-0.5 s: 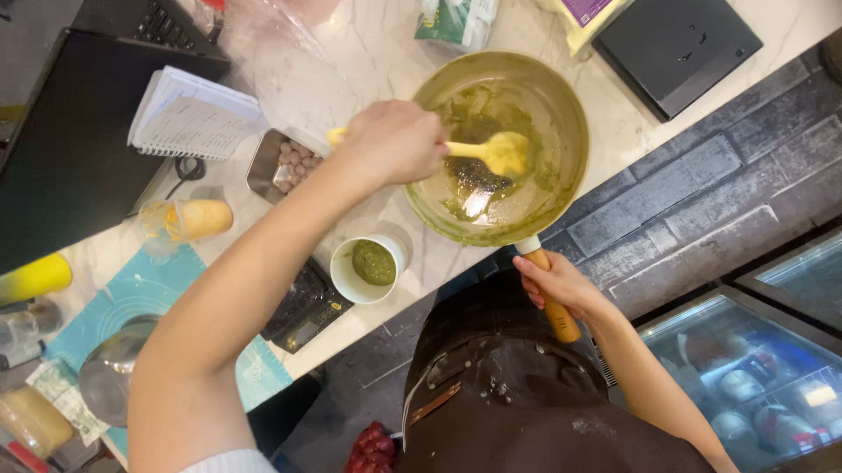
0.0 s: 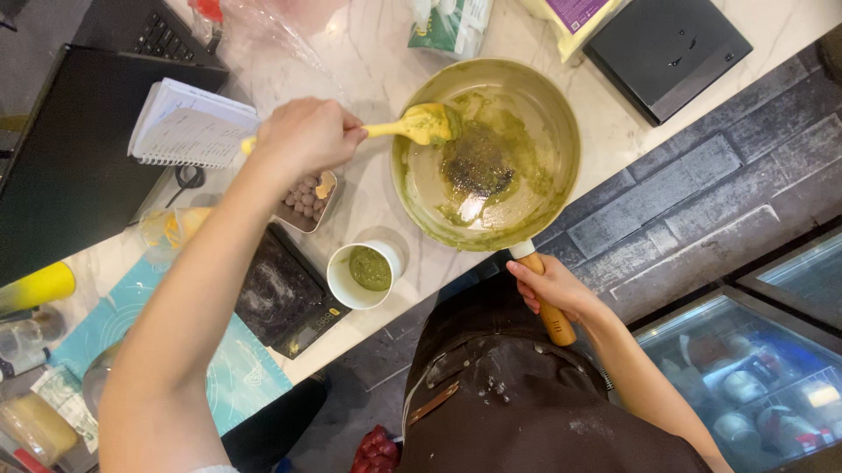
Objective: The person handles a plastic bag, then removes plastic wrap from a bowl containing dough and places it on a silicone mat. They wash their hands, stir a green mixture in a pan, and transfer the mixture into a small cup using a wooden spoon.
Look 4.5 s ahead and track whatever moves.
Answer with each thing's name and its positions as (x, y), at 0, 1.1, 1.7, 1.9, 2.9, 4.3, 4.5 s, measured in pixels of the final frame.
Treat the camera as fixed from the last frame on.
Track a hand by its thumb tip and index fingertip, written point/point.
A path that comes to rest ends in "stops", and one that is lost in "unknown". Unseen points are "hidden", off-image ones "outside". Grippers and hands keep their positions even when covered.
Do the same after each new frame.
cream pan with wooden handle: (485, 155) (482, 169) (476, 187) (472, 191) (478, 181) (475, 174) (473, 175)
yellow spatula: (368, 130) (359, 124) (494, 126) (479, 122) (464, 99) (439, 80) (432, 65)
left hand: (361, 136)/(361, 132) (355, 131)/(355, 125) (478, 127)/(475, 118) (458, 125)/(453, 118) (439, 98)/(443, 90) (432, 91)/(430, 84) (440, 70)/(440, 64)
right hand: (509, 265)/(523, 279) (527, 275)/(551, 261) (568, 268)/(579, 249) (588, 244)/(590, 225) (606, 217)/(599, 198) (602, 211)/(595, 193) (599, 209)/(595, 192)

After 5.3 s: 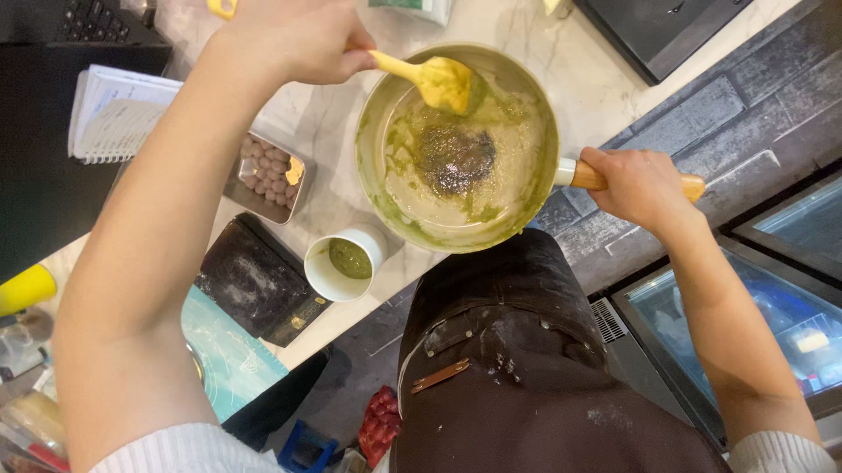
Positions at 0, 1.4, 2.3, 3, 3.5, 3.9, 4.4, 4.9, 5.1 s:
cream pan with wooden handle: (457, 148) (502, 90) outside outside (340, 8) (318, 27) (306, 26) outside outside
yellow spatula: (368, 56) (325, 191) (232, 175) (168, 250) (194, 244) (172, 277) (132, 308) (109, 261) (152, 223)
left hand: (365, 65)/(365, 53) (301, 201)/(321, 181) (223, 184)/(218, 137) (171, 257)/(166, 202) (191, 252)/(174, 199) (181, 266)/(164, 231) (129, 335)/(103, 288) (134, 303)/(74, 263) (182, 268)/(123, 228)
right hand: (593, 183)/(587, 165) (582, 222)/(601, 207) (505, 109)/(526, 79) (471, 108)/(482, 72) (448, 109)/(453, 73) (442, 112)/(445, 74) (436, 108)/(444, 76) (432, 106)/(450, 74) (438, 104)/(462, 81)

